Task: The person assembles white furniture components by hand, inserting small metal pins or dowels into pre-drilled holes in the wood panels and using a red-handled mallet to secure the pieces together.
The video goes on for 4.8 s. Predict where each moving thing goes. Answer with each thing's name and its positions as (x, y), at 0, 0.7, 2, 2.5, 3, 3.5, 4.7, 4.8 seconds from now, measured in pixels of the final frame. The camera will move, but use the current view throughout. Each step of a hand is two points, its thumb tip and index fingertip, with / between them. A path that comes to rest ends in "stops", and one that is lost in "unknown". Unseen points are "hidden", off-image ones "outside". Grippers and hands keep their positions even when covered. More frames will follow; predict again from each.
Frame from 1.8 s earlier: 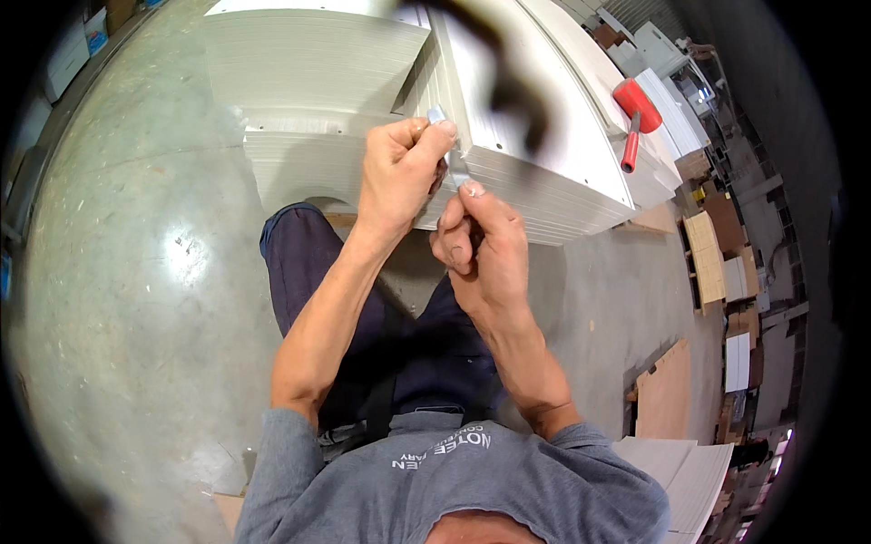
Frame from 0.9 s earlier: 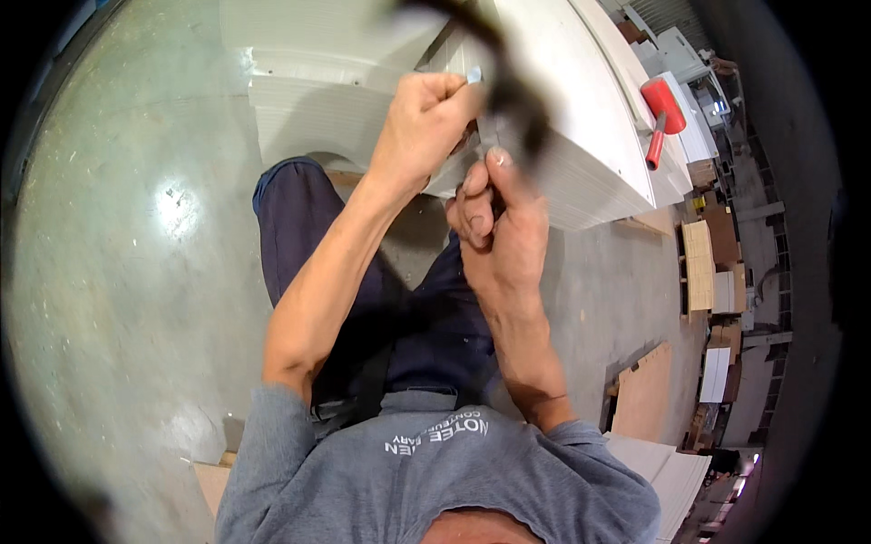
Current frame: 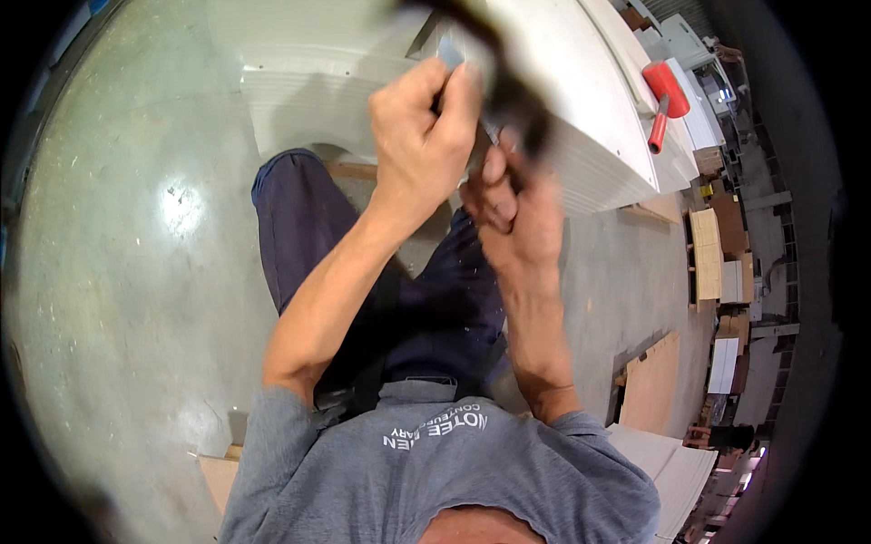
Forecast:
flat metal scraper blade: (474, 95) (423, 157) (443, 206) (484, 246) (475, 247) (468, 248) (479, 249) (475, 247)
left hand: (464, 77)/(451, 124) (429, 132)/(411, 160) (391, 176)/(384, 174) (457, 243)/(452, 215) (399, 133)/(406, 117) (426, 160)/(426, 144) (410, 205)/(422, 209) (410, 204)/(422, 210)
right hand: (510, 136)/(493, 173) (433, 182)/(416, 209) (464, 228)/(458, 253) (499, 266)/(489, 287) (490, 269)/(482, 288) (480, 268)/(470, 285) (496, 272)/(486, 295) (495, 270)/(485, 293)

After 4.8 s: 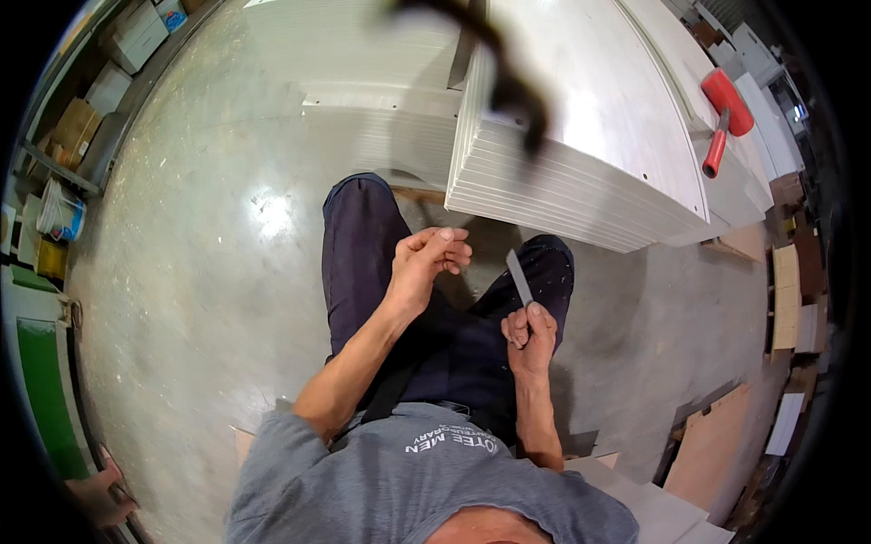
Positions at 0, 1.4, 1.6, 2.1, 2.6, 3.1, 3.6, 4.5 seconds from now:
flat metal scraper blade: (519, 279) (509, 258) (509, 257) (458, 190) (466, 158) (456, 180) (469, 158) (476, 128)
left hand: (449, 232)/(465, 238) (478, 181)/(474, 144) (455, 174)/(463, 151) (450, 151)/(452, 194) (472, 112)/(450, 156) (458, 139)/(442, 180) (456, 126)/(454, 168) (459, 96)/(458, 141)
right hand: (536, 303)/(523, 326) (533, 288)/(517, 317) (534, 286)/(518, 316) (490, 222)/(467, 261) (487, 191)/(459, 228) (479, 203)/(457, 238) (513, 180)/(492, 219) (519, 159)/(492, 201)

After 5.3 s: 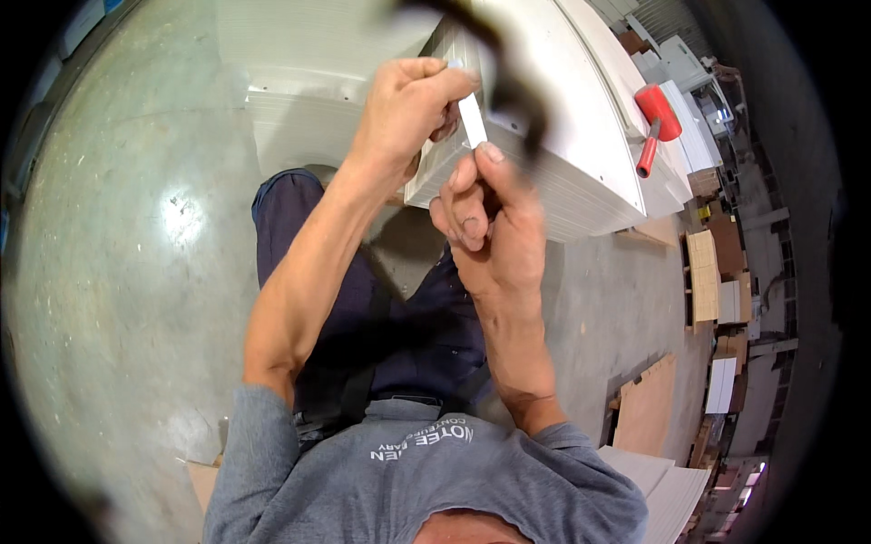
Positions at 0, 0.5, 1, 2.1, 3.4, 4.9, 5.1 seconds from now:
flat metal scraper blade: (470, 116) (476, 119) (462, 123) (433, 173) (585, 236) (409, 200) (449, 148)
left hand: (475, 80)/(456, 109) (480, 76)/(459, 104) (465, 83)/(444, 119) (419, 127)/(418, 147) (419, 202)/(411, 160) (390, 173)/(387, 211) (430, 114)/(430, 156)
right hand: (489, 150)/(458, 188) (498, 149)/(464, 184) (487, 159)/(461, 192) (467, 200)/(440, 236) (595, 283)/(566, 310) (439, 207)/(426, 239) (493, 177)/(464, 210)

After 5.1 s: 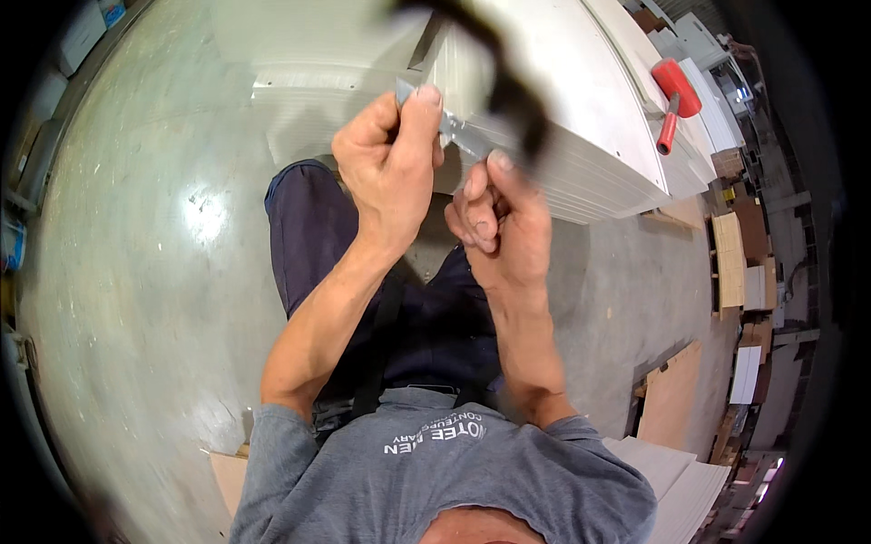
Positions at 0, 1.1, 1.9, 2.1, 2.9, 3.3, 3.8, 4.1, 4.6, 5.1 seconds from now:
flat metal scraper blade: (453, 128) (436, 156) (422, 192) (466, 121) (433, 152) (367, 234) hidden hidden hidden hidden
stack of white panels: (547, 87) (547, 87) (547, 87) (547, 87) (547, 87) (547, 87) (547, 87) (547, 87) (542, 62) (545, 44)
left hand: (430, 93)/(434, 137) (416, 122)/(420, 165) (408, 159)/(399, 190) (463, 81)/(448, 115) (417, 129)/(402, 158) (362, 221)/(353, 237) (453, 267)/(445, 265) (459, 267)/(448, 266) (457, 248)/(449, 248) (463, 224)/(452, 228)
right hand: (502, 156)/(473, 192) (477, 166)/(459, 195) (442, 210)/(421, 231) (493, 173)/(451, 199) (447, 193)/(418, 222) (537, 244)/(524, 225) (559, 234)/(546, 221) (575, 236)/(552, 218) (575, 232)/(558, 215) (574, 197)/(563, 195)

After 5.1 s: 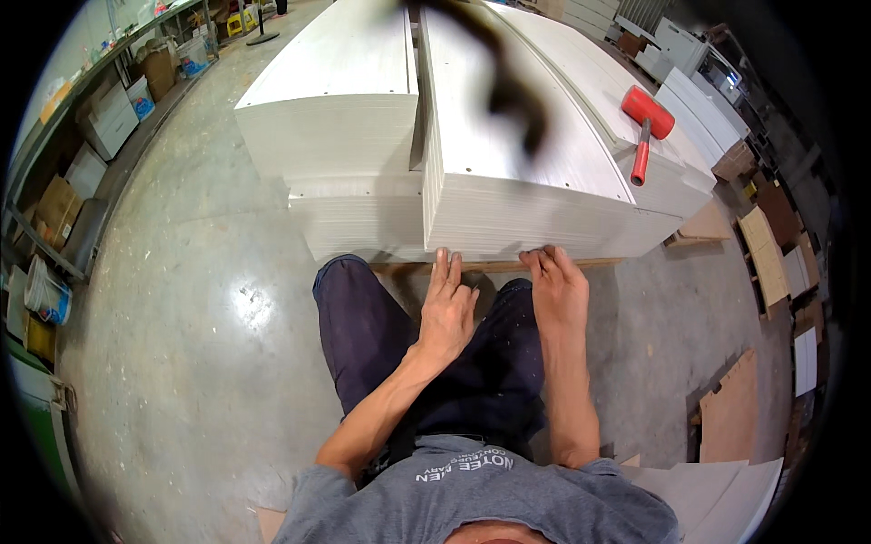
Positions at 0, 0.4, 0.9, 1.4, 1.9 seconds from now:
flat metal scraper blade: hidden hidden hidden (428, 281) (396, 174)
stack of white panels: (504, 125) (493, 88) (497, 75) (507, 109) (507, 109)
left hand: (472, 293)/(463, 298) (469, 233)/(463, 237) (479, 226)/(472, 230) (428, 259)/(431, 265) (371, 133)/(376, 127)
right hand: (559, 249)/(549, 251) (540, 182)/(530, 186) (521, 139)/(522, 136) (668, 114)/(662, 111) (632, 121)/(650, 115)

